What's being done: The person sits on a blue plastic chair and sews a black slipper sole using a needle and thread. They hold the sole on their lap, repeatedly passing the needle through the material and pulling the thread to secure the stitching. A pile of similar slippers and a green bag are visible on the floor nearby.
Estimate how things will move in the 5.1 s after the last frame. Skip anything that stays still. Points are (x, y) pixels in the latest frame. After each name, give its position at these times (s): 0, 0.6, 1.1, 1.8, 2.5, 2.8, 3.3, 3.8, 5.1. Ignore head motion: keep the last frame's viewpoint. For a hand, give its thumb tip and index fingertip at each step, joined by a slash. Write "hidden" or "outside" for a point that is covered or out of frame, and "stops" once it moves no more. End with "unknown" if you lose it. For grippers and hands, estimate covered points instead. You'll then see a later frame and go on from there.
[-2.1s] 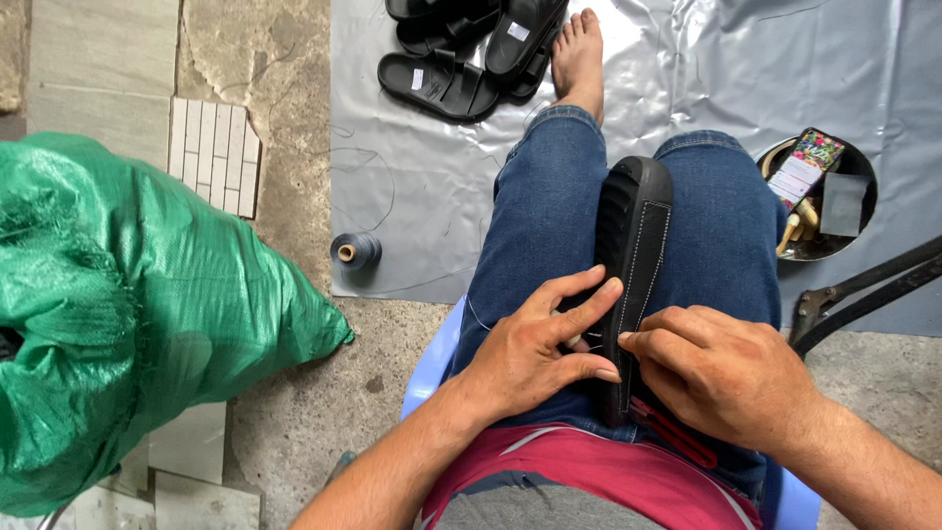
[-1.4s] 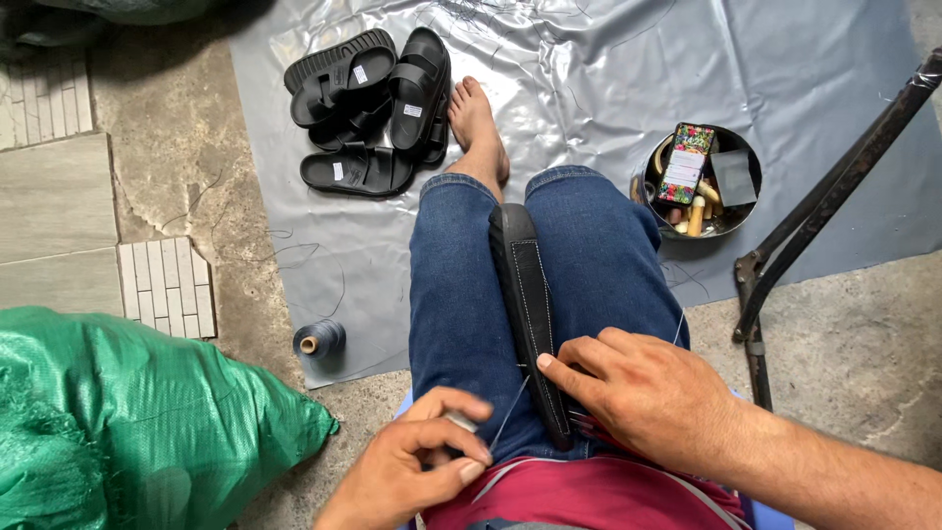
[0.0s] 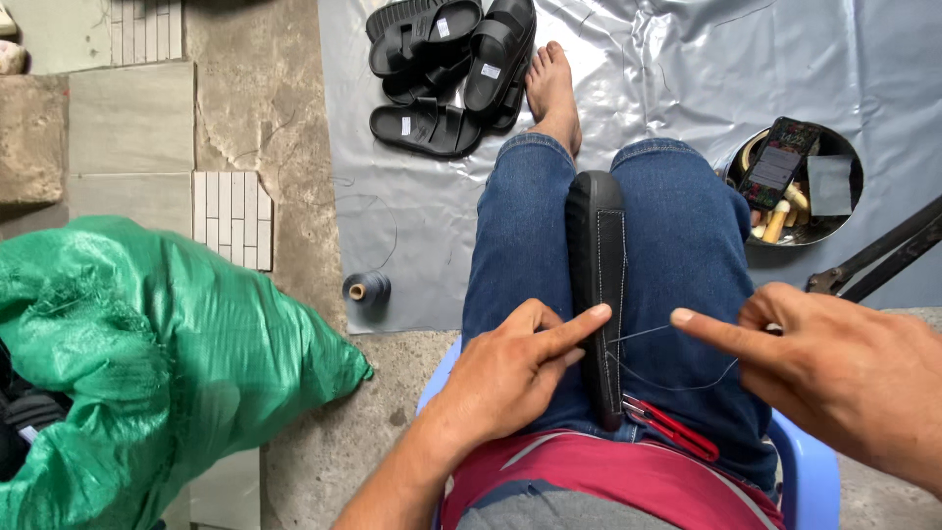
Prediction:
black slipper with stitched sole: (598, 297) (597, 298) (598, 300) (599, 298) (609, 294) (637, 272) (638, 276) (636, 280) (789, 197)
stitching awl needle: (771, 328) (659, 353) (662, 348) (667, 342) (697, 363) (756, 320) (757, 307) (758, 308) (885, 280)
grey sewing thread strand: (655, 330) (632, 346) (626, 381) (693, 277) (679, 286) (696, 285) (699, 279) (699, 283) (747, 340)
left hand: (574, 358)/(602, 308) (606, 357)/(606, 347) (593, 392)/(599, 381) (536, 426)/(572, 435) (617, 388)/(605, 307) (676, 379)/(653, 285) (689, 373)/(664, 280) (688, 377)/(661, 284) (687, 425)/(694, 400)
right hand: (741, 373)/(673, 317) (634, 371)/(623, 349) (726, 345)/(751, 371) (627, 344)/(622, 325) (660, 353)/(654, 344) (710, 323)/(705, 316) (712, 313)/(711, 313) (712, 315)/(711, 313) (831, 294)/(844, 245)

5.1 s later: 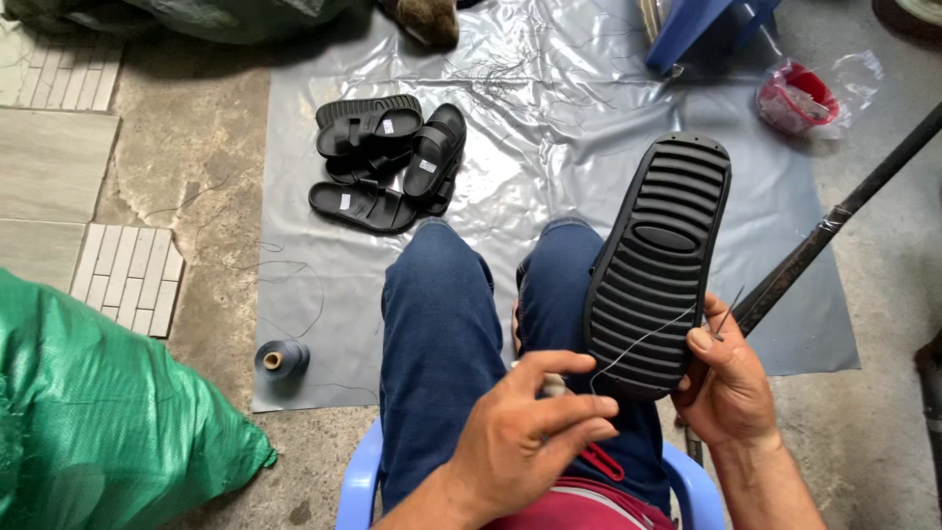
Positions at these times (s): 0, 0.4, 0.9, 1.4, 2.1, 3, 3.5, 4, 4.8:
black slipper with stitched sole: (658, 265) (610, 289) (531, 348) (527, 344) (526, 349) (531, 344) (530, 342) (530, 343) (533, 333)
stitching awl needle: (721, 324) (694, 339) (565, 412) (652, 422) hidden hidden hidden hidden (538, 373)
grey sewing thread strand: (642, 340) (602, 351) (584, 383) (584, 383) (584, 383) (584, 383) (584, 383) (584, 383) (520, 366)
left hand: (606, 425)/(609, 403) (515, 428)/(528, 414) (494, 477)/(476, 384) (548, 437)/(504, 340) (539, 441)/(502, 354) (529, 414)/(519, 342) (526, 410)/(519, 343) (525, 412)/(518, 342) (543, 406)/(531, 339)
right hand: (691, 334)/(695, 301) (651, 352)/(664, 316) (523, 429)/(544, 401) (604, 423)/(600, 402) (605, 491)/(603, 482) (593, 405)/(546, 377) (592, 398)/(544, 372) (589, 397)/(542, 374) (576, 382)/(549, 368)

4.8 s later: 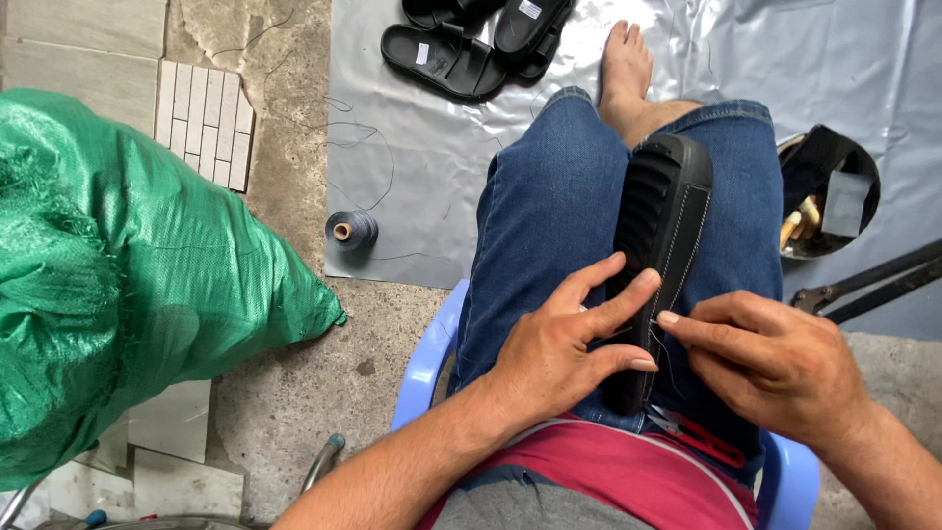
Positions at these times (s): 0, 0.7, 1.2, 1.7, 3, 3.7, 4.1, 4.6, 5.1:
stitching awl needle: (648, 319) (636, 318) (632, 316) hidden (689, 352) (721, 351) (719, 345) (721, 322) (733, 349)
grey sewing thread strand: (658, 342) (611, 368) (649, 336) (698, 330) (689, 375) (670, 339) (659, 340) (570, 319) (545, 313)
left hand: (650, 366)/(654, 282) (553, 381)/(558, 379) (608, 342)/(633, 297) (649, 364)/(680, 298) (586, 348)/(599, 307) (596, 361)/(638, 304) (602, 335)/(634, 292) unknown
right hand: (695, 340)/(666, 319) (683, 364)/(659, 326) (677, 362)/(656, 322) (786, 380)/(729, 310) (696, 357)/(694, 324) (680, 339)/(674, 323) (675, 336)/(668, 322) (678, 318)/(674, 303) (684, 349)/(675, 339)

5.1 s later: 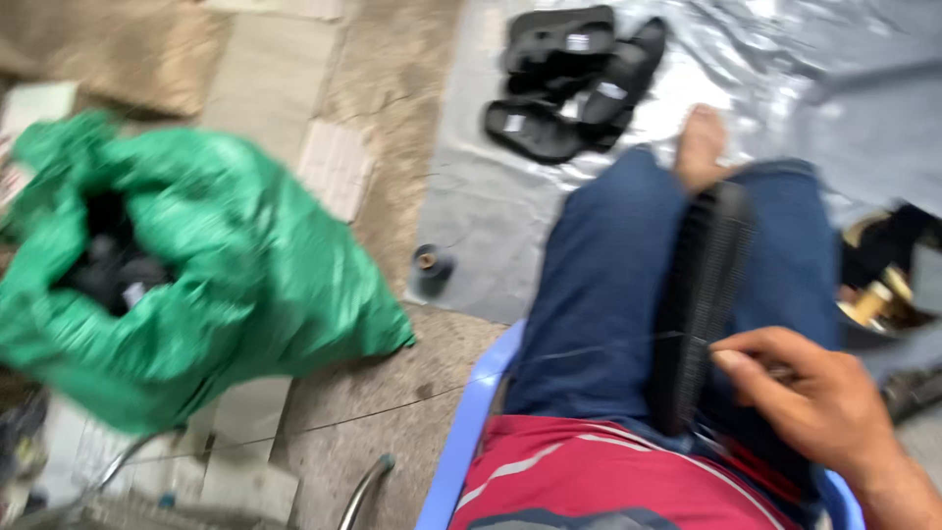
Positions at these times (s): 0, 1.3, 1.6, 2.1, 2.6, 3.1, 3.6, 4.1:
black slipper with stitched sole: (699, 306) (691, 289) (692, 292) (694, 291) (689, 286) (695, 282) (694, 292) (693, 292)
stitching awl needle: (776, 371) hidden hidden hidden hidden (673, 313) (678, 318) hidden
grey sewing thread strand: (596, 347) (702, 347) (703, 348) (662, 331) (655, 328) (659, 323) hidden hidden
left hand: (85, 342)/(64, 303) (678, 348)/(676, 277) (677, 348)/(678, 278) (679, 355)/(687, 283) (668, 353)/(678, 284) (680, 353)/(678, 277) (648, 339)/(658, 340) (653, 329)/(718, 295)
right hand: (726, 367)/(719, 360) (755, 357)/(701, 318) (754, 356)/(701, 317) (740, 365)/(709, 321) (726, 347)/(697, 321) (709, 333)/(701, 313) (732, 358)/(706, 319) (741, 378)/(708, 324)

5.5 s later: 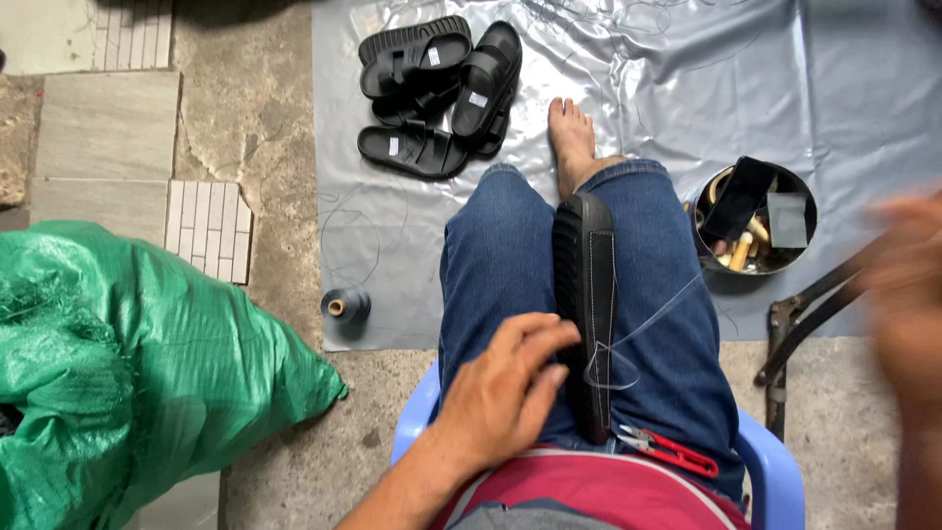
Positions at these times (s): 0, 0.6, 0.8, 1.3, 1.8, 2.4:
stitching awl needle: hidden (656, 338) (660, 350) (637, 345) hidden hidden
grey sewing thread strand: (626, 342) (700, 276) (697, 289) (530, 337) (562, 338) (458, 325)
left hand: (559, 370)/(571, 333) (567, 437)/(587, 394) (579, 377)/(579, 315) (425, 308)/(430, 321) (583, 366)/(571, 280) (590, 361)/(579, 283)
right hand: (806, 296)/(782, 244) (622, 337)/(612, 321) (626, 343)/(615, 328) (662, 360)/(619, 315) (652, 346)/(601, 323) (635, 348)/(604, 321)

